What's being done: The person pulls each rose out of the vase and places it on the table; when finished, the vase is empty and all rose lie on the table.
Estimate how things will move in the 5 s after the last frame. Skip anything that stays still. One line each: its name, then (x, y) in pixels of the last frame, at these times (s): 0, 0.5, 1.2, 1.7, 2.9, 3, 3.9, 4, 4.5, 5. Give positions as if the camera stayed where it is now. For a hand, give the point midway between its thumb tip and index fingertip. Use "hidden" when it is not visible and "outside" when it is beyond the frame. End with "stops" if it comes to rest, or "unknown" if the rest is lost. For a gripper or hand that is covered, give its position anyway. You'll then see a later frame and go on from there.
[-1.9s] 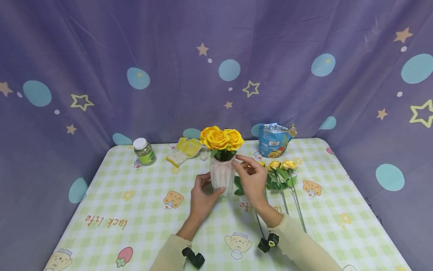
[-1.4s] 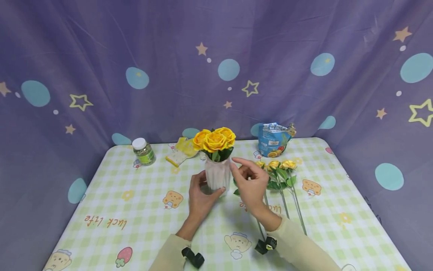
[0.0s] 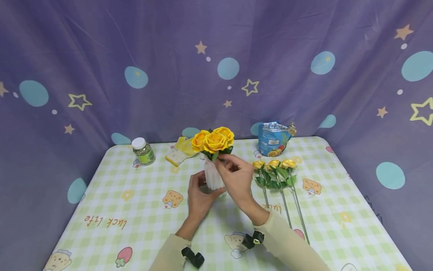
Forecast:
yellow rose: (215, 142) (222, 136) (227, 119) (233, 106) (269, 63) (275, 58) (318, 62) (323, 66) (323, 92) (316, 114)
right hand: (211, 158) (215, 152) (217, 141) (221, 131) (245, 99) (249, 96) (285, 96) (289, 99) (295, 117) (292, 133)

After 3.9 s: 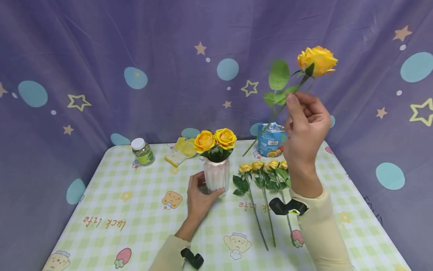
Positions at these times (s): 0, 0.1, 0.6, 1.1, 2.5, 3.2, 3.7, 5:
yellow rose: (317, 62) (322, 66) (323, 93) (315, 114) (315, 147) (304, 160) (302, 163) (302, 164)
right hand: (284, 97) (288, 99) (294, 118) (291, 133) (309, 165) (302, 176) (300, 179) (305, 178)

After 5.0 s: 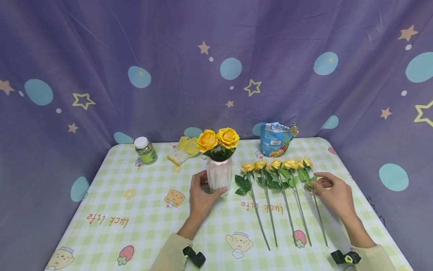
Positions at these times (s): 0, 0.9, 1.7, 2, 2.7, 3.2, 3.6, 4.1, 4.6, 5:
right hand: (308, 178) (289, 170) (256, 161) (246, 158) (234, 148) (230, 149) (226, 153) (221, 155) (221, 153) (224, 150)

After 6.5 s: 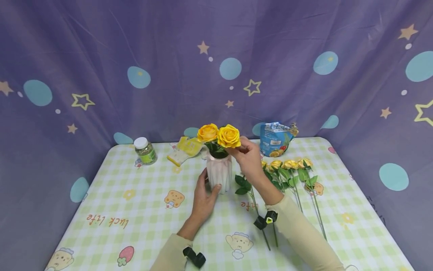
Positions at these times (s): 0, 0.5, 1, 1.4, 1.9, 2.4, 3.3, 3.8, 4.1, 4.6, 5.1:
yellow rose: (229, 136) (233, 125) (239, 117) (250, 104) (283, 89) (336, 88) (348, 107) (333, 126) (333, 136) (325, 153) (321, 161)
right hand: (221, 144) (225, 138) (230, 129) (239, 117) (264, 109) (301, 102) (327, 123) (326, 142) (328, 150) (324, 165) (321, 173)

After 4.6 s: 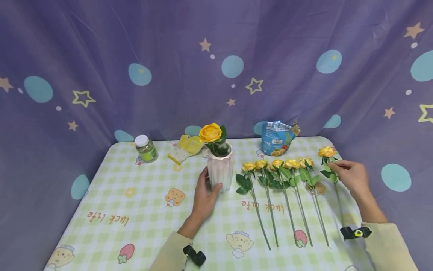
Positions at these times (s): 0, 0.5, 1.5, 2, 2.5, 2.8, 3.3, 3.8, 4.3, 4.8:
yellow rose: (327, 153) (323, 161) stops
right hand: (325, 165) (323, 173) (324, 175) (330, 169) (319, 162) (306, 162) (277, 162) (258, 158) (238, 156) (222, 152)

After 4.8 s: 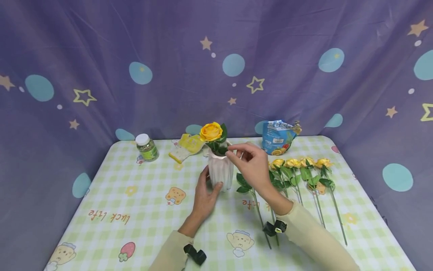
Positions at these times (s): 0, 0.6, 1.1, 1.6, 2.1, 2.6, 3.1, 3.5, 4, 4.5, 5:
yellow rose: (211, 132) (211, 132) (211, 133) (212, 131) (224, 119) (241, 105) (271, 88) (298, 82) (350, 82) (367, 92) (367, 106)
right hand: (223, 151) (213, 146) (210, 146) (210, 144) (217, 134) (229, 123) (251, 108) (273, 101) (312, 100) (328, 107) (331, 117)

